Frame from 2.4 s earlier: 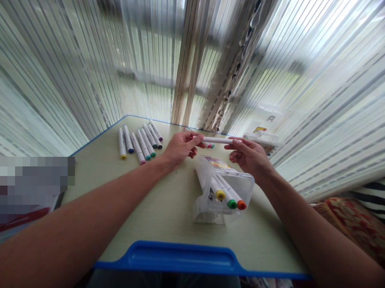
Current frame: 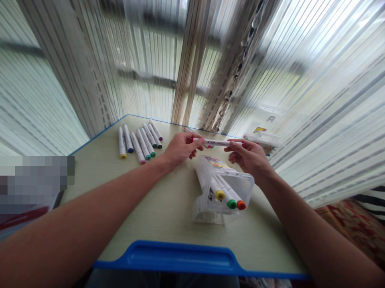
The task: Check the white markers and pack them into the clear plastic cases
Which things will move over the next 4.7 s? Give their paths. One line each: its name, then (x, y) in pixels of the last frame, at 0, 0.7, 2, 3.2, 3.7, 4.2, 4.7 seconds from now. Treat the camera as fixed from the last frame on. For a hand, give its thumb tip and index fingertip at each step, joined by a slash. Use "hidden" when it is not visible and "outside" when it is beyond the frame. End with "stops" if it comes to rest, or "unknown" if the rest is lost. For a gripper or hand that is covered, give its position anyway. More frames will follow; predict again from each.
left hand: (206, 141)/(206, 143) (199, 135)/(205, 139) (211, 143)/(208, 140) (220, 150)/(218, 140) (221, 153)/(220, 142) (219, 150)/(218, 142) (207, 147)/(206, 143)

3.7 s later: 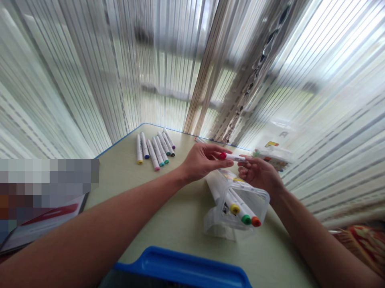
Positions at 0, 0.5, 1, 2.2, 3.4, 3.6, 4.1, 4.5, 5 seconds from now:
left hand: (235, 166)/(233, 155) (233, 163)/(231, 154) (219, 158)/(218, 154) (220, 157)/(220, 156) (234, 159)/(229, 154) (233, 158)/(228, 154) (233, 159)/(228, 154) (225, 157)/(222, 153) (218, 162)/(219, 160)
right hand: (245, 159)/(242, 156) (245, 159)/(242, 157) (246, 157)/(246, 155) (248, 156)/(248, 154) (242, 163)/(240, 159) (242, 163)/(240, 159) (242, 163)/(239, 159) (245, 160)/(245, 156) (237, 169)/(240, 161)

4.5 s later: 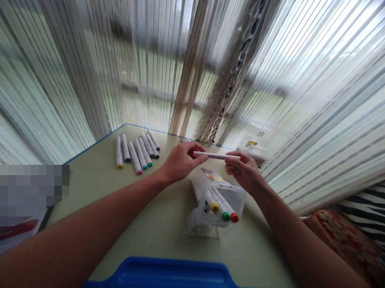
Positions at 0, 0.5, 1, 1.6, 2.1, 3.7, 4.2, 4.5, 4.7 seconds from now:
white marker with red caps: (217, 156) (217, 162) (218, 158) (216, 158) (216, 153) (267, 159) (330, 255) (249, 216) (233, 208)
left hand: (208, 158)/(206, 154) (203, 163)/(204, 161) (202, 164)/(204, 160) (211, 161)/(211, 158) (206, 147)/(207, 147) (193, 140)/(201, 149) (201, 153)/(205, 160) (203, 155)/(207, 161) (203, 155)/(207, 162)
right hand: (227, 160)/(227, 156) (219, 169)/(222, 161) (224, 162)/(225, 156) (231, 160)/(228, 158) (231, 156)/(230, 157) (290, 169)/(288, 157) outside/(365, 263) (268, 246)/(263, 228) (242, 234)/(238, 214)

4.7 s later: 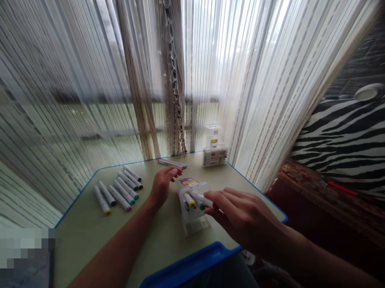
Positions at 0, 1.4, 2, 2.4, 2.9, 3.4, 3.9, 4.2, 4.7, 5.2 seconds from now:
white marker with pink caps: (171, 165) (171, 165) (171, 167) (176, 173) (185, 169) (184, 165) (187, 168) (187, 166) stops
left hand: (177, 170)/(182, 173) (172, 174)/(176, 177) (172, 177)/(175, 179) (172, 177)/(175, 179) (172, 175)/(173, 177) (171, 167)/(172, 168) (180, 170)/(179, 169) (176, 169)/(179, 168) (179, 169)/(179, 169) (174, 169)/(178, 167)
right hand: (209, 213)/(205, 201) (189, 160)/(189, 164) (180, 172)/(179, 170) (187, 174)/(186, 175) (196, 166)/(198, 172) (195, 163)/(193, 163) (193, 168)/(194, 166) (196, 162)/(195, 163) (196, 164)/(195, 164) (198, 160)/(196, 161)

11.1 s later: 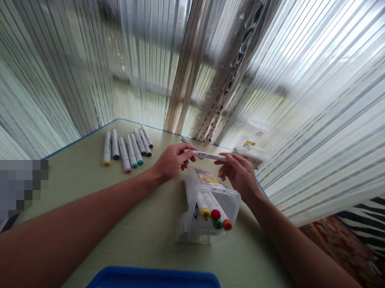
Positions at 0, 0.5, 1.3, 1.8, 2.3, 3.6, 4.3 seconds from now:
left hand: (195, 153)/(198, 153) (198, 155)/(198, 155) (192, 149)/(196, 151) (200, 154)/(198, 156) (190, 145)/(196, 149) (200, 157)/(197, 153) (190, 147)/(196, 149)

